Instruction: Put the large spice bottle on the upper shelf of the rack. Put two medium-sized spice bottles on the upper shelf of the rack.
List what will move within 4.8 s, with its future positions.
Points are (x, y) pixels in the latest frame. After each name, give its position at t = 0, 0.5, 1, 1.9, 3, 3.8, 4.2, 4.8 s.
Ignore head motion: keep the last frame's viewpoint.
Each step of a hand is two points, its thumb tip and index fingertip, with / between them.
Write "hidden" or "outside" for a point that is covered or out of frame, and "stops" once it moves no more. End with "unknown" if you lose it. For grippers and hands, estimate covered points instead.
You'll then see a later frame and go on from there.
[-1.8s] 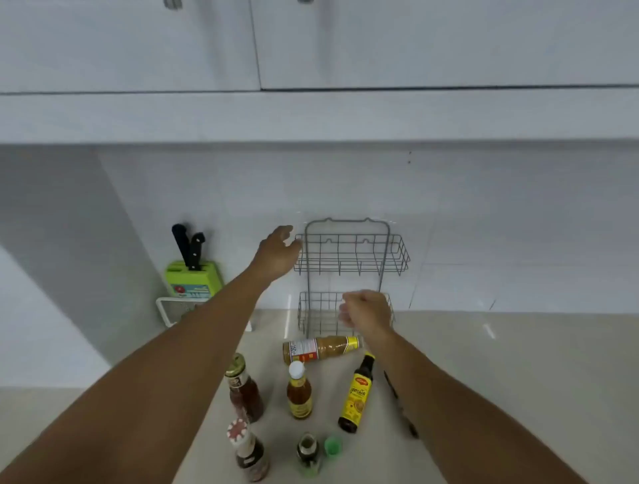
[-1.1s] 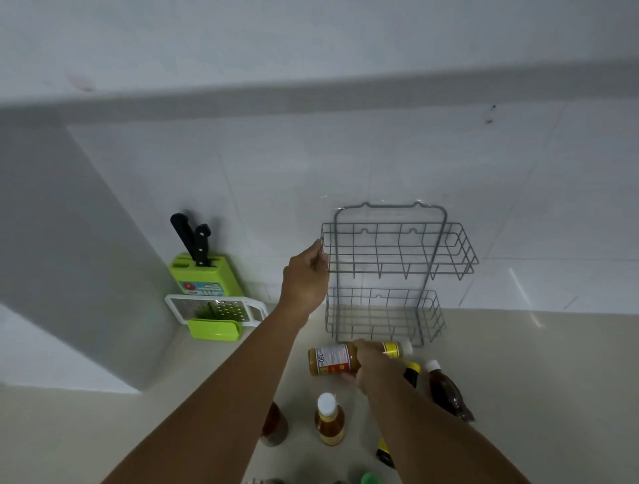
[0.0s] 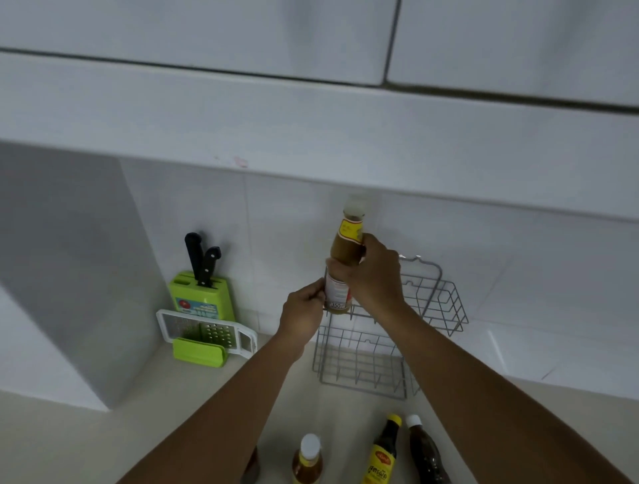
yellow-capped Maggi bottle: (381, 458) (381, 458) (381, 458) (381, 458) (392, 457) (397, 259) (382, 279) (371, 283)
dark brown bottle with white cap: (427, 461) (427, 461) (427, 461) (427, 461) outside (433, 258) (409, 275) (396, 280)
left hand: (318, 295)/(327, 279) (316, 295)/(326, 280) (316, 294)/(324, 279) (319, 343)/(323, 343) (407, 458)/(396, 432) (418, 269)/(400, 243) (401, 287)/(384, 263) (392, 260)/(368, 261)
right hand: (328, 260)/(347, 246) (340, 275)/(337, 244) (318, 262)/(349, 231) (326, 273)/(359, 237) outside/(441, 460) (436, 272)/(453, 234) (414, 293)/(421, 257) (401, 294)/(405, 256)

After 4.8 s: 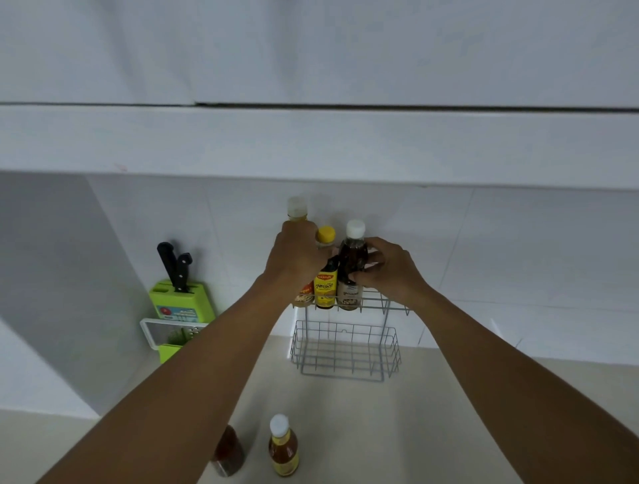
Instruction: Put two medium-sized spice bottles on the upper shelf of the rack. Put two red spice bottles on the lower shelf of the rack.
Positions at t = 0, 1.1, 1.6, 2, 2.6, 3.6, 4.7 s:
red sauce bottle with gold cap: (226, 448) (226, 448) (207, 439) (184, 408) (265, 378) (320, 348) (296, 330)
left hand: (338, 248)/(317, 251) (159, 442)/(178, 418) (231, 470)/(230, 434) (206, 444)/(220, 408) (284, 407)/(284, 372) (295, 369)/(290, 336) (286, 366)/(298, 363)
right hand: (353, 278)/(356, 245) (287, 364)/(278, 351) (204, 431)/(194, 402) (205, 383)/(221, 356) (313, 305)/(321, 330) (316, 365)/(324, 332) (296, 340)/(303, 322)

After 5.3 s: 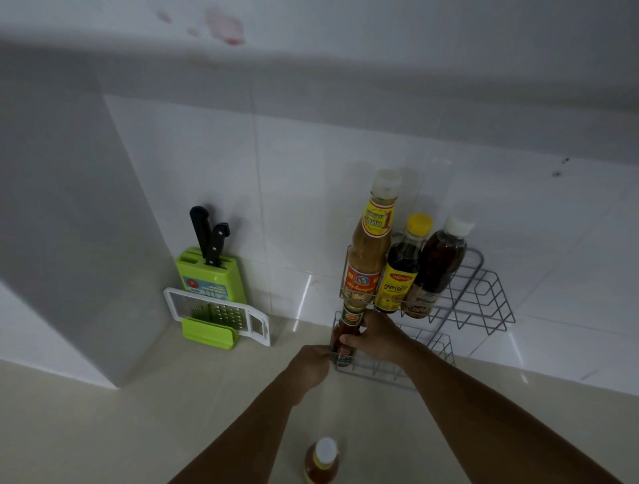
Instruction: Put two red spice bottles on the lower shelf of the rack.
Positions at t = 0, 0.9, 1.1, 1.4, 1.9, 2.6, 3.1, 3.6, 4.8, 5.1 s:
red sauce bottle with white cap and yellow label: (321, 464) (324, 467) (335, 441) (394, 436) (464, 435) (436, 360) (415, 355) (381, 343) (374, 346) (374, 346)
left hand: (323, 362)/(332, 358) (290, 464)/(314, 425) outside/(341, 426) outside outside/(454, 483) (463, 447)/(431, 365) (321, 372)/(321, 347) (335, 369)/(347, 345) (329, 397)/(348, 371) outside/(383, 483)
right hand: (341, 340)/(345, 316) (326, 476)/(324, 458) (353, 471)/(361, 456) (501, 476)/(530, 472) (621, 389)/outside (477, 358)/(461, 364) (404, 369)/(418, 341) (376, 354)/(381, 337) (404, 409)/(395, 379) outside

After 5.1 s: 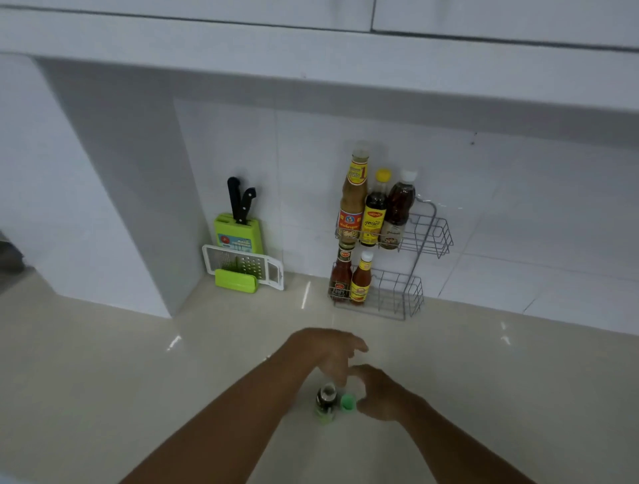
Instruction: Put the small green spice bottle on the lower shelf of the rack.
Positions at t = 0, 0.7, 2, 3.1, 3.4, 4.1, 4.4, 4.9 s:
small green-labelled bottle: (326, 401) (336, 382) (359, 310) (402, 283) (388, 279) (376, 290) stops
green bottle cap: (347, 402) (374, 396) (394, 275) (425, 271) (403, 270) (382, 277) stops
left hand: (342, 380)/(364, 342) (357, 392)/(348, 370) (389, 311)/(385, 310) (332, 292)/(332, 283) (322, 302)/(320, 284) (327, 301)/(337, 284) (321, 299)/(327, 285) (240, 413)/(266, 378)
right hand: (363, 403)/(346, 372) (370, 405)/(370, 377) (381, 279)/(380, 263) (406, 267)/(415, 276) (391, 271)/(398, 272) (374, 284)/(382, 275) (379, 291)/(393, 263) (294, 383)/(285, 350)

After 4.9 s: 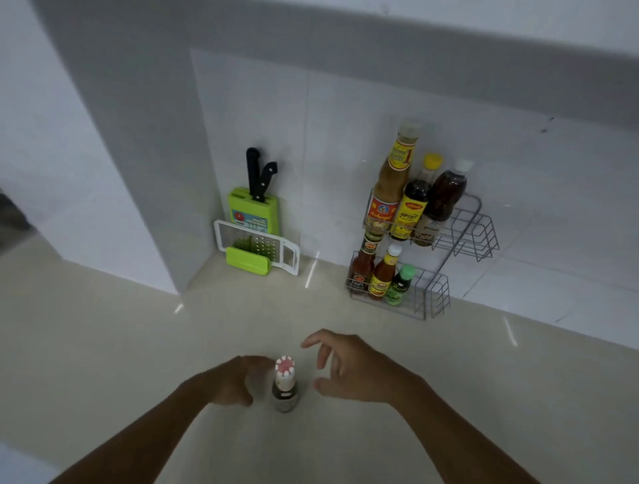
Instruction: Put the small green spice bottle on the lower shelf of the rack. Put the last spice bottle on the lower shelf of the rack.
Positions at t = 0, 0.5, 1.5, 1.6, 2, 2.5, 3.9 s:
dark sauce bottle with red-and-white cap: (285, 386) (305, 365) (390, 338) (394, 337) (409, 310) (452, 271) (422, 281)
left hand: (244, 406)/(272, 370) (310, 400)/(313, 375) (394, 375)/(395, 348) (405, 372)/(400, 341) (425, 337)/(413, 302) (374, 298)/(362, 282) (351, 297)/(349, 276)
right hand: (308, 392)/(299, 352) (314, 352)/(328, 347) (450, 283)/(461, 315) (456, 286)/(461, 313) (442, 268)/(446, 292) (443, 278)/(453, 268) (420, 293)/(445, 269)

